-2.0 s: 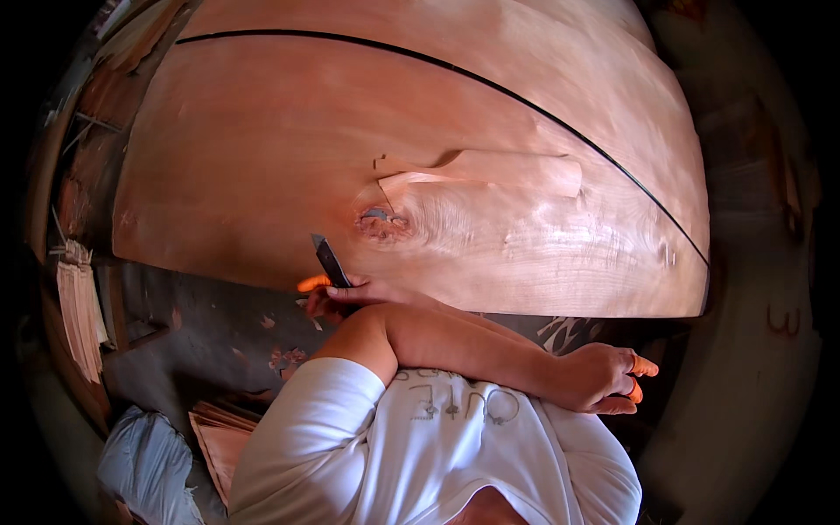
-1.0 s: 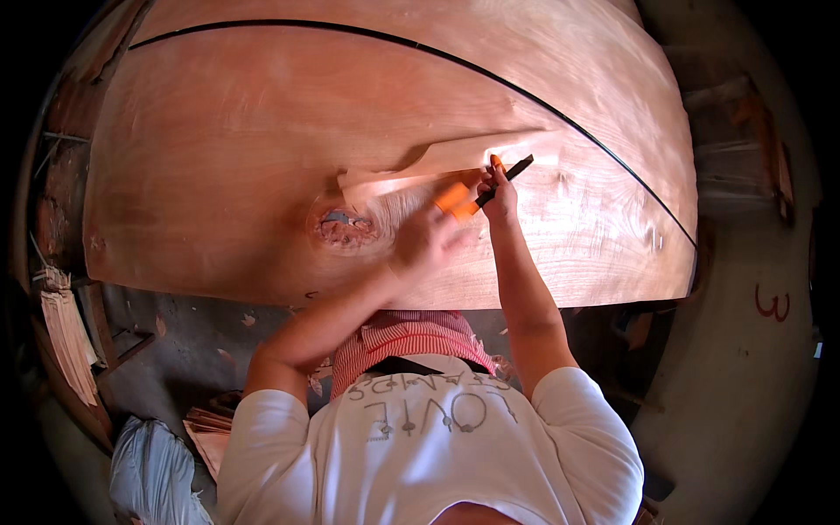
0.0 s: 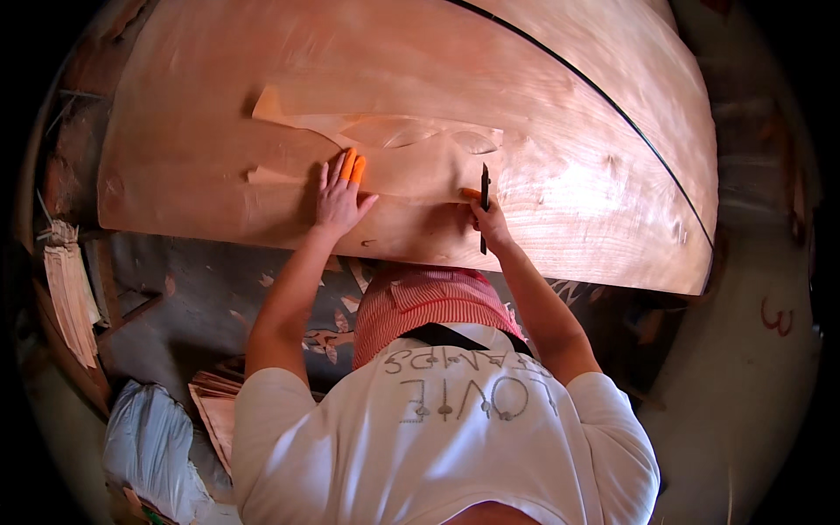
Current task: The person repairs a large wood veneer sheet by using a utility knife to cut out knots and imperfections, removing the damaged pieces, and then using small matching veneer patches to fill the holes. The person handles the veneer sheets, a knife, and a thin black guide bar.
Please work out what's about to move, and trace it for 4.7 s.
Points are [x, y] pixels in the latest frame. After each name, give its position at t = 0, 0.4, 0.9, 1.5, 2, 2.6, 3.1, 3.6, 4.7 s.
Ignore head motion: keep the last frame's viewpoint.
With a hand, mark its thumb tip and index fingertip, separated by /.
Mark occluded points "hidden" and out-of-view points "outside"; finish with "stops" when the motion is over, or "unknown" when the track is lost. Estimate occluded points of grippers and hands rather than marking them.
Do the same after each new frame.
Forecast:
black utility knife: [484, 205] [485, 211] [464, 185] [388, 183] [437, 203] [414, 156] [439, 152] [480, 213] [502, 177]
veneer strip with leaf-shaped cutouts: [381, 155] [377, 154] [375, 152] [364, 147] [364, 147] [364, 147] [364, 147] [364, 147] [380, 147]
left hand: [370, 192]/[364, 160] [395, 185]/[388, 155] [414, 195]/[410, 162] [361, 173]/[355, 148] [379, 175]/[357, 149] [382, 176]/[358, 149] [383, 174]/[368, 150] [407, 184]/[408, 158] [395, 176]/[389, 150]
right hand: [472, 198]/[464, 195] [473, 207]/[466, 205] [456, 195]/[453, 191] [402, 199]/[392, 168] [465, 215]/[453, 209] [451, 145]/[408, 154] [474, 157]/[433, 150] [481, 229]/[486, 226] [494, 182]/[503, 182]

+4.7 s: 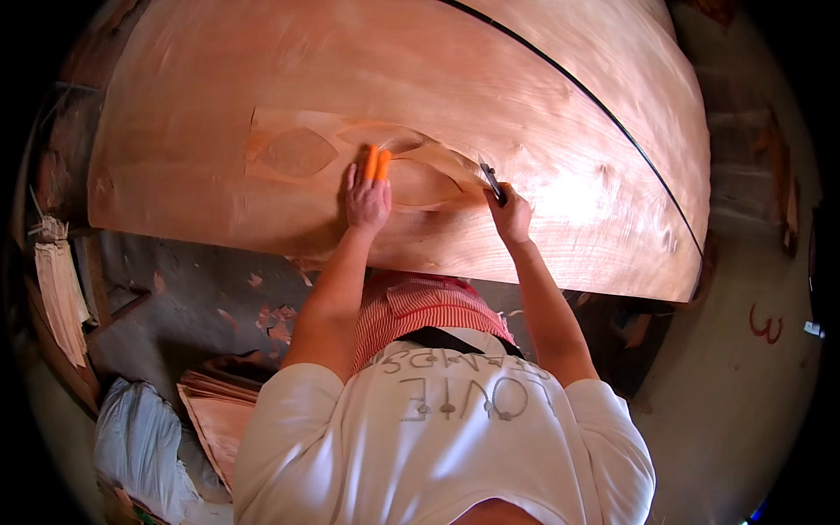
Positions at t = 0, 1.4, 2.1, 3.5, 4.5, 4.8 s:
black utility knife: [495, 186] [578, 371] [792, 302] [544, 325] [592, 328] [560, 311]
veneer strip with leaf-shaped cutouts: [374, 151] [545, 334] hidden hidden hidden hidden
leaf-shaped veneer patch: [417, 182] [427, 196] [458, 224] [458, 224] [416, 186] [410, 182]
long white tape strip: hidden hidden hidden [733, 307] [751, 294] [751, 294]
left hand: [388, 182]/[383, 156] [397, 232]/[398, 201] [399, 285]/[401, 261] [670, 336]/[680, 326] [440, 215]/[442, 186] [408, 203]/[414, 191]
right hand: [487, 191]/[496, 191] [571, 363]/[571, 367] unknown

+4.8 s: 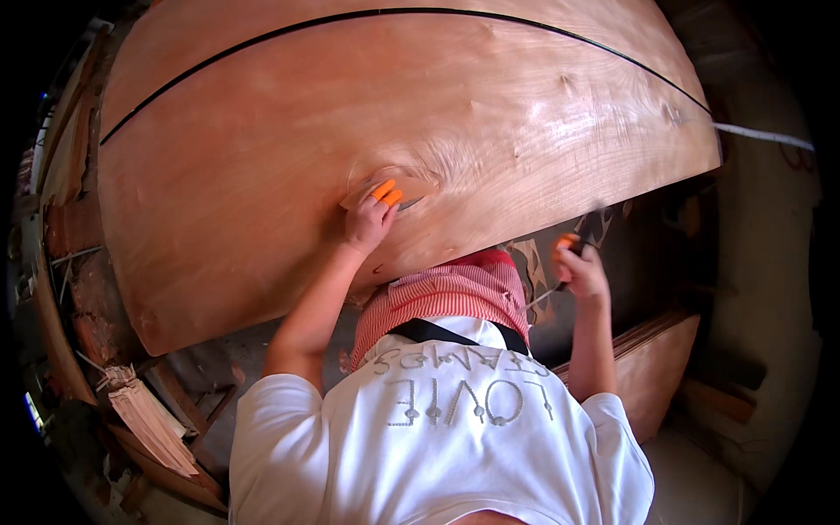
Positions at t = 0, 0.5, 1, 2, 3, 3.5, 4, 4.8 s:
black utility knife: [581, 244] [509, 206] [500, 183] [443, 167] [600, 200] [486, 193] [456, 170] [458, 169]
leaf-shaped veneer patch: [383, 193] [449, 216] [433, 184] [384, 193] [396, 188] [389, 188] stops
knotty veneer piece: hidden [385, 190] [394, 242] [385, 262] stops
left hand: [396, 209]/[396, 197] [421, 236]/[409, 198] [385, 265]/[385, 251] [374, 235]/[354, 208] [401, 224]/[386, 192] [438, 226]/[435, 189] [443, 215]/[439, 183] [413, 222]/[407, 190]
right hand: [558, 246]/[557, 254] [493, 215]/[503, 224] [484, 190]/[490, 197] [436, 186]/[444, 192] [581, 207]/[575, 209] [478, 203]/[470, 202] [449, 186]/[451, 190] [446, 180]/[447, 187]

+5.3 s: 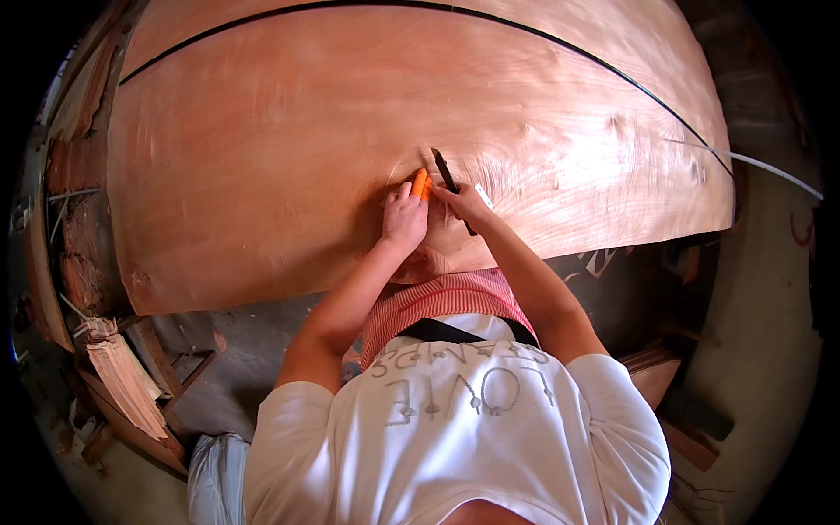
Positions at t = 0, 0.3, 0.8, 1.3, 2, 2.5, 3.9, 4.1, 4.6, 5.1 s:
black utility knife: [450, 186] [466, 182] [460, 221] [489, 219] [449, 206] [412, 198] [513, 221] [454, 243] [408, 297] hidden
knotty veneer piece: [417, 265] [417, 265] [417, 265] [417, 265] [417, 265] [417, 265] [417, 265] [396, 265] [378, 318] hidden
left hand: [421, 209]/[422, 196] [426, 203]/[424, 189] [442, 243]/[444, 220] [444, 242]/[441, 208] [410, 261]/[406, 229] [394, 253]/[391, 231] [312, 256]/[277, 246] [316, 276]/[286, 266] [353, 368]/[333, 359] [336, 392]/[322, 383]
right hand: [437, 190]/[439, 198] [468, 199]/[471, 205] [456, 231]/[460, 241] [484, 232]/[484, 234] [435, 216]/[438, 219] [397, 204]/[399, 208] [515, 227]/[508, 207] [462, 247]/[451, 229] [418, 301]/[405, 291] [412, 334]/[411, 327]

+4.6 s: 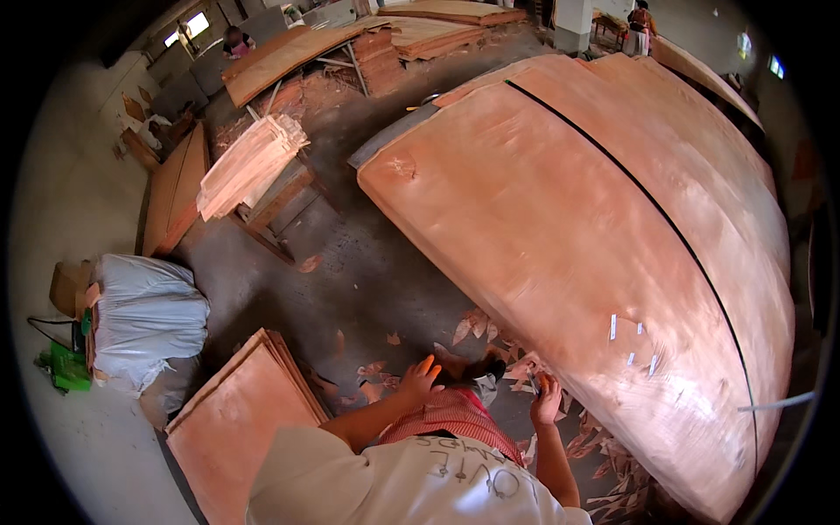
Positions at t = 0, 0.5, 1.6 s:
left hand: [442, 386]/[438, 366] [397, 386]/[394, 369] [285, 311]/[284, 311]
right hand: [540, 395]/[542, 379] [491, 420]/[492, 416] [361, 277]/[371, 279]

